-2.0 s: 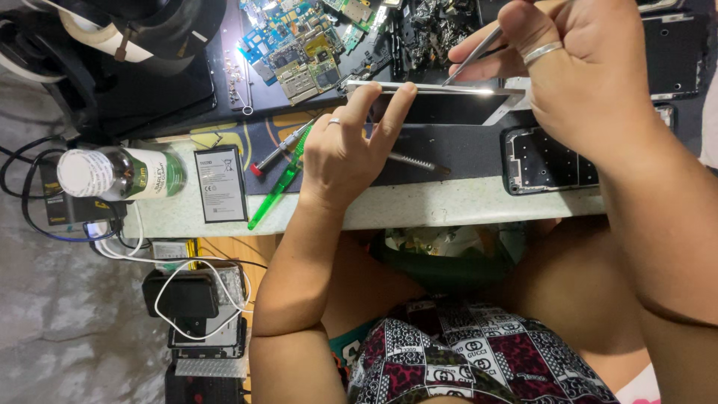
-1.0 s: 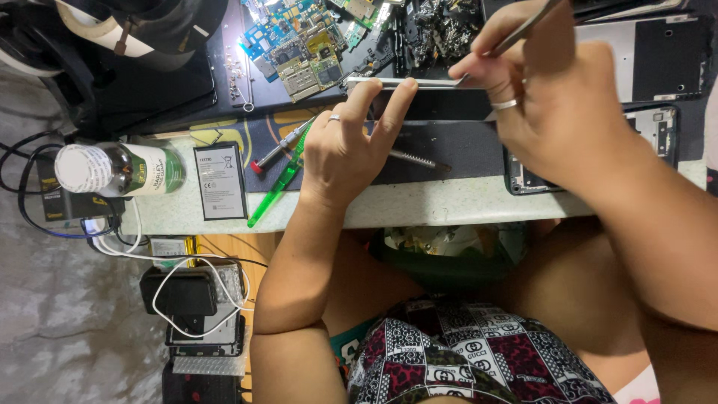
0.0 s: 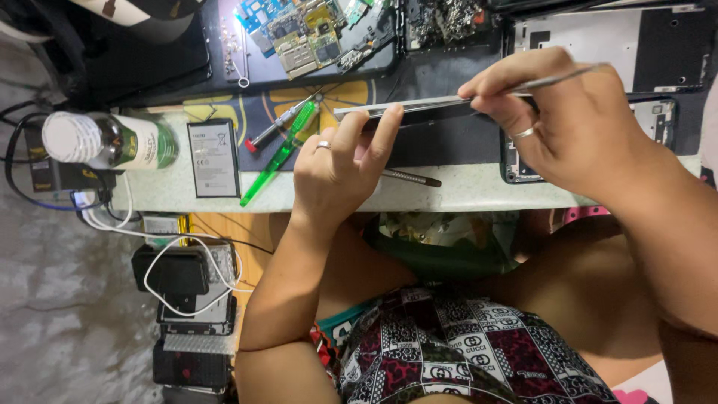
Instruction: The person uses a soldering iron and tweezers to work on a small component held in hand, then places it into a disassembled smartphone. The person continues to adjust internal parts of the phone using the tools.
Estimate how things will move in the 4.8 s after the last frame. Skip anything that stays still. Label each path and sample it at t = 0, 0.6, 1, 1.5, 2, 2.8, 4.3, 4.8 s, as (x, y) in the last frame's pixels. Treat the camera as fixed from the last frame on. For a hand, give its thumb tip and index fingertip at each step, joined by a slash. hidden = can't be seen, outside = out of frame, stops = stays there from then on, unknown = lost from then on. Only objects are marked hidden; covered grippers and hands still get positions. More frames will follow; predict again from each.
white smartphone frame with screen: (421, 105) (428, 129) (422, 138) (416, 135) (415, 137) (413, 137) (411, 135) (413, 130)
thin smooth metal pry tool: (538, 82) (557, 121) (553, 169) (555, 191) (544, 204) (539, 192) (545, 179) (530, 175)
knurled metal craft knife: (398, 175) (292, 229) (305, 206) (270, 196) (274, 180) (334, 217) (376, 203) (350, 182)
left hand: (345, 127)/(395, 103) (325, 169)/(311, 147) (346, 183)/(330, 172) (318, 180)/(284, 175) (318, 170)/(293, 168) (337, 183)/(326, 192) (416, 177)/(384, 174) (401, 172)/(361, 164)
right hand: (483, 93)/(493, 78) (486, 117)/(493, 117) (486, 149)/(486, 144) (474, 153)/(485, 152) (473, 160)/(480, 162) (473, 159)/(481, 158) (481, 151)/(479, 148) (459, 151)/(466, 141)

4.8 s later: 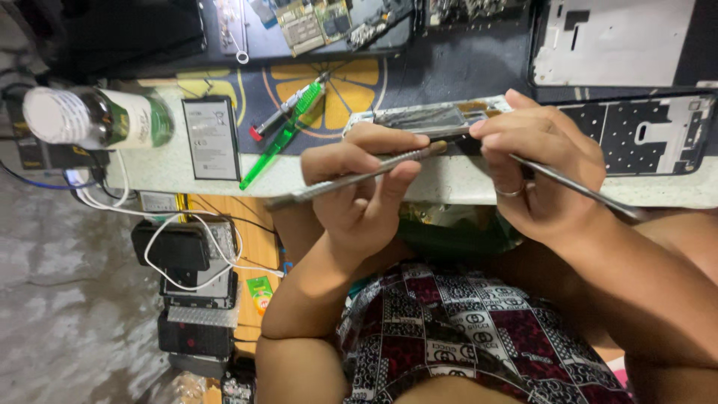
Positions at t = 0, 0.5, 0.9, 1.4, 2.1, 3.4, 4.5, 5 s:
white smartphone frame with screen: (432, 120) (430, 118) (429, 119) (419, 118) (417, 112) (440, 118) (433, 115) (450, 114)
thin smooth metal pry tool: (561, 178) (541, 174) (536, 182) (563, 155) (541, 164) (576, 136) (581, 134) (632, 98)
knurled metal craft knife: (359, 175) (393, 199) (383, 201) (330, 193) (370, 168) (337, 166) (382, 165) (397, 147)
left hand: (418, 168)/(373, 158) (450, 175)/(413, 181) (446, 175)/(398, 181) (373, 185)/(318, 180) (446, 167)/(413, 134) (420, 151)/(399, 143) (451, 143)/(432, 133) (464, 129)/(445, 121)
right hand: (481, 145)/(492, 137) (470, 139)/(477, 127) (469, 148)/(476, 134) (470, 134)/(484, 119) (459, 131)/(469, 120) (479, 114)/(489, 104) (477, 116)/(487, 106) (598, 89)/(586, 81)

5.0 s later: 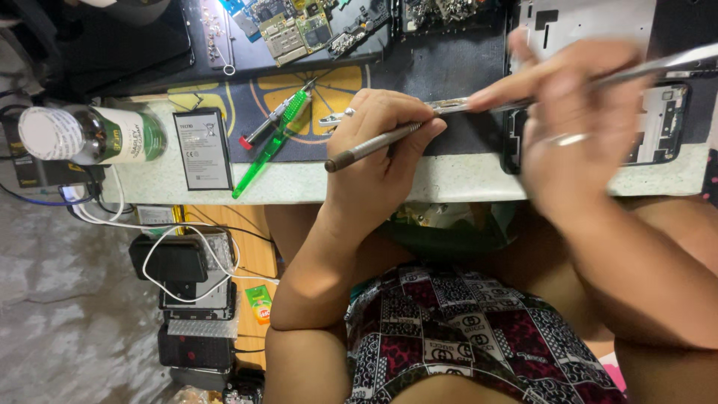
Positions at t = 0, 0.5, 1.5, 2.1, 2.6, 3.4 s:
white smartphone frame with screen: (429, 108) (435, 104) (430, 105) (429, 104) (429, 104) (444, 103)
thin smooth metal pry tool: (600, 81) (623, 57) (563, 134) (558, 164) (516, 191) (574, 144)
knurled metal craft knife: (379, 143) (374, 120) (392, 124) (391, 128) (389, 131) (383, 117)
right hand: (566, 74)/(556, 68) (603, 63)/(576, 67) (521, 135)/(524, 118) (501, 146)/(503, 133) (478, 153)/(480, 148) (511, 137)/(518, 119)

